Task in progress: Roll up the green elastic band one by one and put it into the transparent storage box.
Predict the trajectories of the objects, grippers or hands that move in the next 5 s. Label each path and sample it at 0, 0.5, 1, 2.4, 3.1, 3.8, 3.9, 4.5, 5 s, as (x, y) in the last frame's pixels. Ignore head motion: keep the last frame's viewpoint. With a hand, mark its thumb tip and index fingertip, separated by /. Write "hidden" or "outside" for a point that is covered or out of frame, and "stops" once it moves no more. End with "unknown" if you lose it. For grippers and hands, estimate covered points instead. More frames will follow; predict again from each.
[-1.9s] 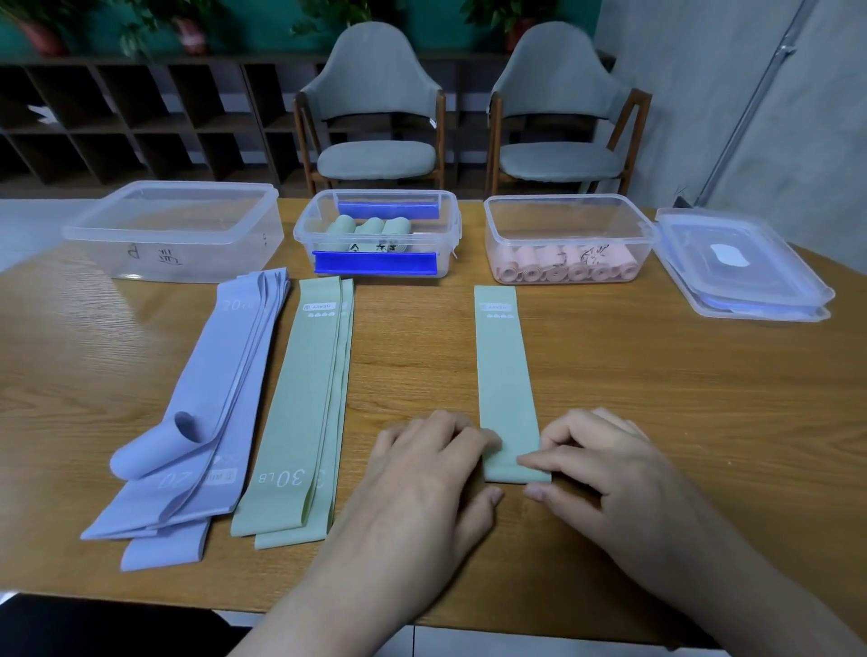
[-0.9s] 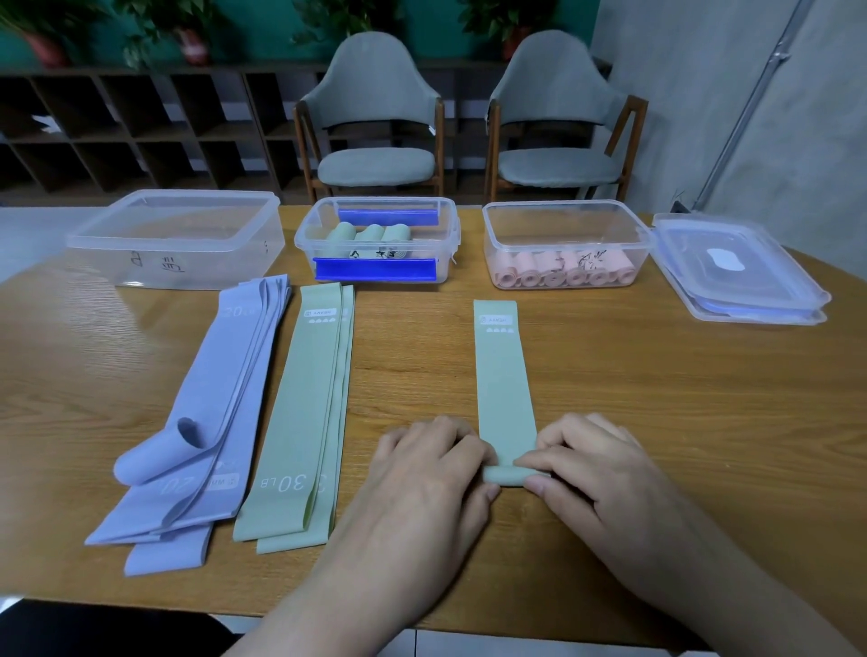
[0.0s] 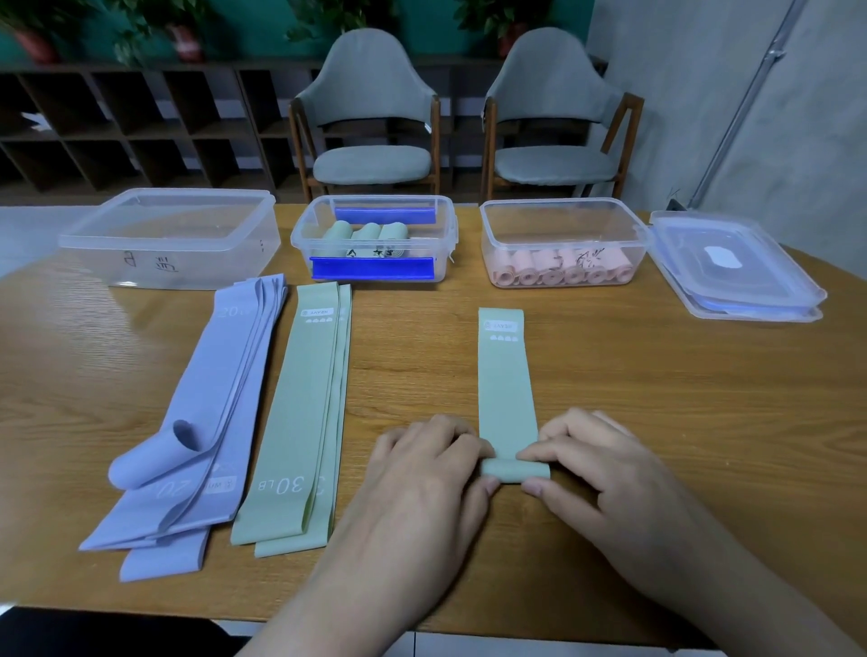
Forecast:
green elastic band: (507, 398) (505, 402) (504, 403) (505, 414) (505, 419) (507, 425) (505, 427) (504, 432) (507, 439)
right hand: (529, 482)/(514, 466) (527, 491)/(520, 470) (526, 490)/(516, 461) (528, 489)/(521, 459) (531, 478)/(517, 457) (529, 486)/(520, 454) (530, 480)/(519, 456) (526, 487)/(513, 447) (526, 489)/(517, 454)

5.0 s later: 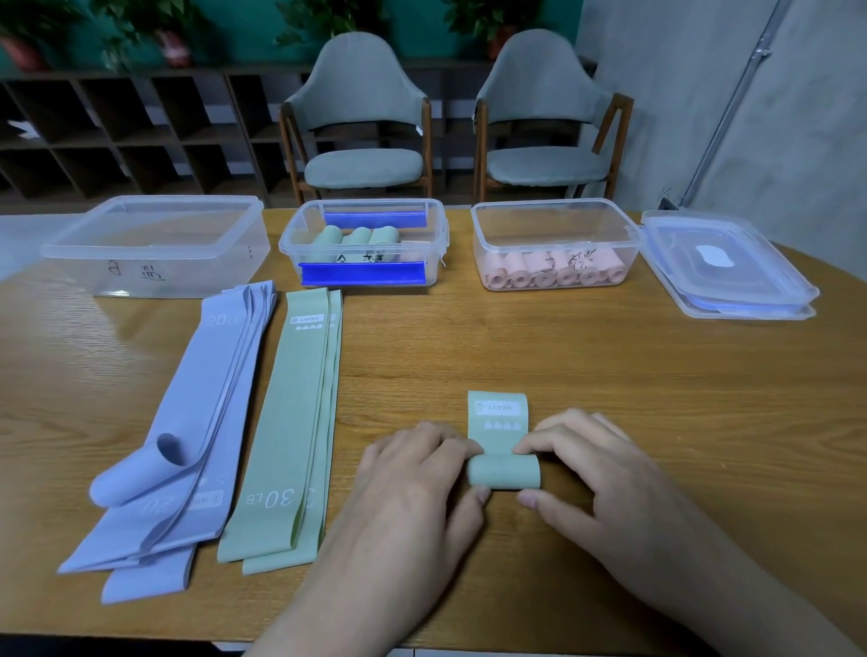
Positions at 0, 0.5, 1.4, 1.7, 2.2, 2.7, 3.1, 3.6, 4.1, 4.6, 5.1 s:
green elastic band: (500, 446) (500, 451) (501, 462) (501, 461) (500, 449) (503, 430) (513, 404) (557, 399) (518, 413) (336, 252) (341, 168)
left hand: (489, 487)/(489, 458) (491, 490)/(489, 451) (488, 490)/(493, 455) (488, 481)/(492, 450) (486, 449)/(489, 422) (500, 436)/(497, 407) (497, 414)/(498, 356) (535, 414)/(536, 364) (503, 388)/(509, 383) (410, 270)/(395, 277) (328, 232)/(330, 239)
right hand: (521, 498)/(511, 461) (519, 489)/(508, 457) (522, 488)/(504, 456) (522, 482)/(506, 457) (517, 456)/(507, 445) (512, 435)/(493, 417) (501, 420)/(486, 380) (532, 422)/(528, 387) (516, 410)/(503, 386) (413, 282)/(403, 277) (403, 187)/(417, 199)

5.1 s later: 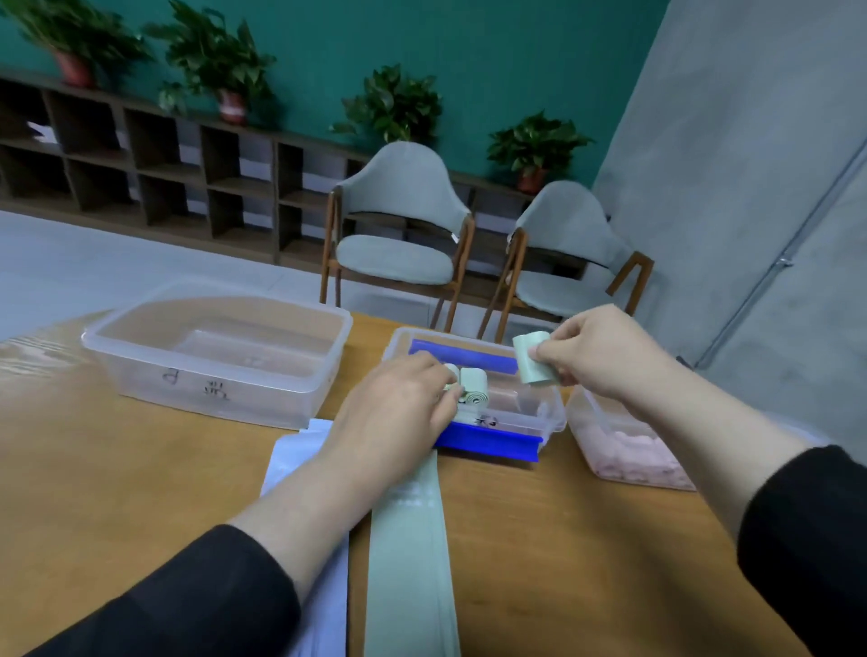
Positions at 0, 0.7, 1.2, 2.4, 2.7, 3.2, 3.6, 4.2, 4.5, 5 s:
green elastic band: (535, 358) (500, 391) stops
green elastic band: (409, 569) (409, 569) (409, 569) (409, 569) (409, 569) (409, 569) (409, 569) (408, 656) outside (730, 627)
left hand: (451, 388)/(445, 393) (450, 391)/(437, 406) (453, 389)/(441, 398) (449, 386)/(433, 405) (450, 387)/(435, 404) (450, 386)/(434, 407) (446, 376)/(435, 395) (384, 442)/(375, 448) (401, 443)/(405, 437) (691, 271)/(730, 287)
right hand: (537, 353)/(547, 367) (505, 377)/(513, 367) (499, 389)/(514, 380) (503, 383)/(515, 380) (499, 379)/(511, 366) (514, 383)/(519, 383) (500, 344)/(509, 358) (406, 536)/(402, 504) (406, 544)/(415, 518) outside

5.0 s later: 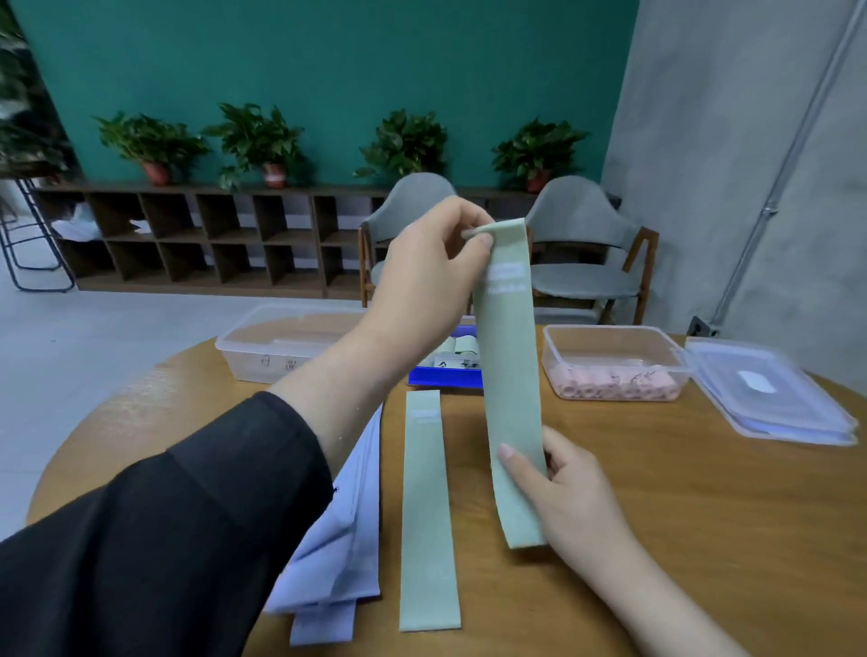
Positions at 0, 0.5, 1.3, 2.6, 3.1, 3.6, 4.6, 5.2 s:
green elastic band: (511, 379) (610, 508) (605, 515) (594, 504) stops
left hand: (482, 238)/(492, 241) (551, 464)/(558, 442) (626, 621)/(617, 611) (608, 614)/(599, 611) (597, 595)/(596, 592) (596, 590)/(586, 595) (600, 587)/(587, 578) (594, 586)/(587, 572)
right hand: (501, 448)/(497, 450) (636, 519)/(635, 499) (656, 656)/(650, 638) (638, 615)/(629, 620) (637, 624)/(622, 608) (639, 596)/(623, 595) (635, 592)/(613, 579) (635, 589)/(615, 578)

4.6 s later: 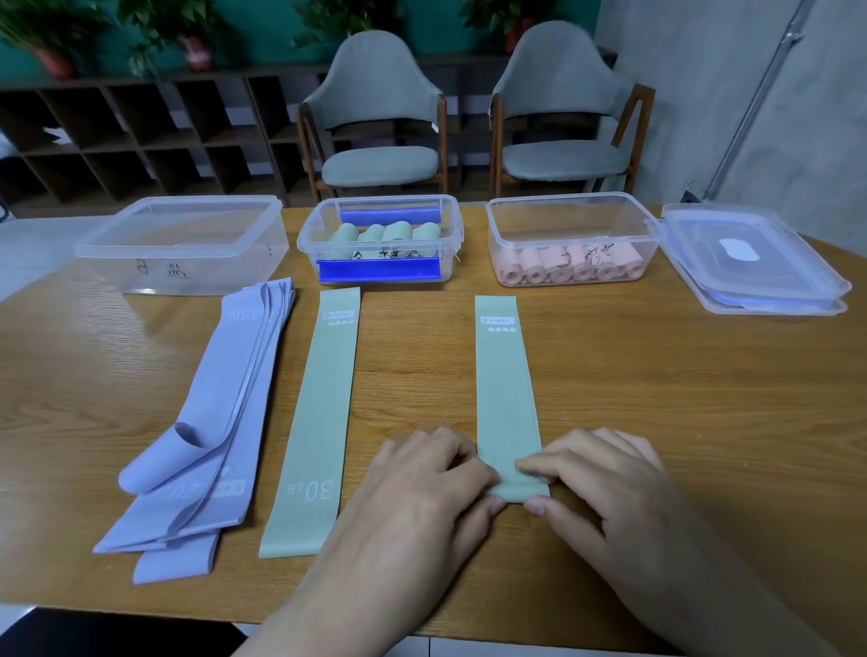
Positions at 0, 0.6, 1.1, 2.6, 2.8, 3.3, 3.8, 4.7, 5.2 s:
left hand: (499, 495)/(490, 484) (493, 494)/(489, 479) (491, 491)/(491, 475) (521, 410)/(524, 350) (519, 398)/(511, 351) (503, 376)/(506, 340) (507, 378)/(504, 337) (488, 357)/(501, 338) (484, 356)/(500, 343)
right hand: (534, 499)/(519, 483) (534, 497)/(521, 483) (535, 498)/(518, 480) (528, 499)/(510, 473) (516, 497)/(507, 467) (511, 480)/(500, 471) (512, 480)/(499, 462) (506, 480)/(500, 467) (501, 480)/(488, 459)

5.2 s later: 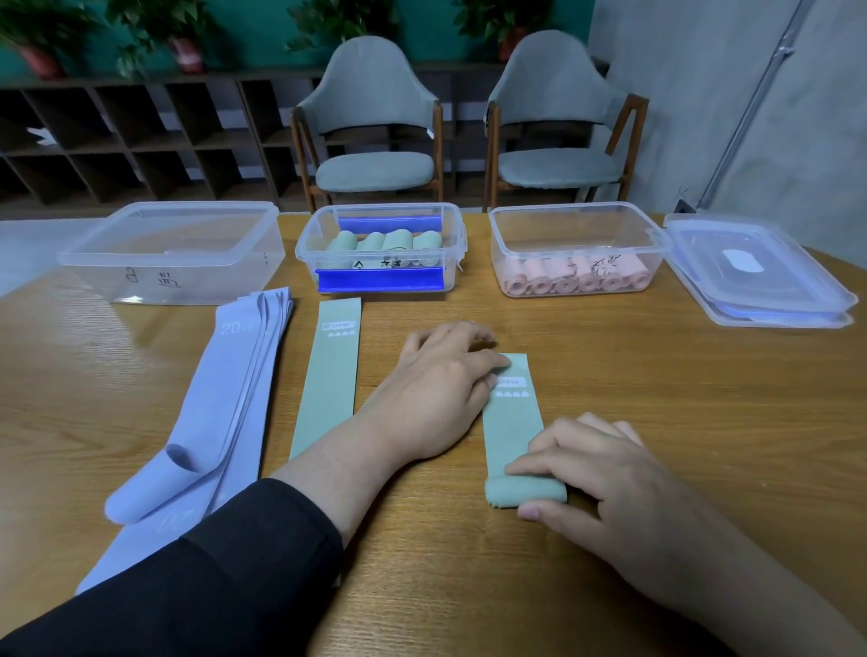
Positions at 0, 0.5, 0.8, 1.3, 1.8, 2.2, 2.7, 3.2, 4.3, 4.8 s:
left hand: (491, 371)/(507, 356) (495, 373)/(503, 361) (490, 370)/(503, 366) (488, 375)/(501, 375) (491, 375)/(502, 377) (498, 385)/(510, 382) (501, 391)/(516, 394) (501, 398)/(516, 400) (507, 413)/(519, 409) (498, 385)/(509, 389)
right hand: (517, 506)/(500, 482) (514, 497)/(498, 476) (521, 488)/(501, 465) (512, 493)/(490, 460) (510, 481)/(493, 453) (519, 477)/(503, 453) (514, 480)/(494, 447) (512, 479)/(494, 444) (510, 465)/(489, 429) (507, 439)/(491, 413)

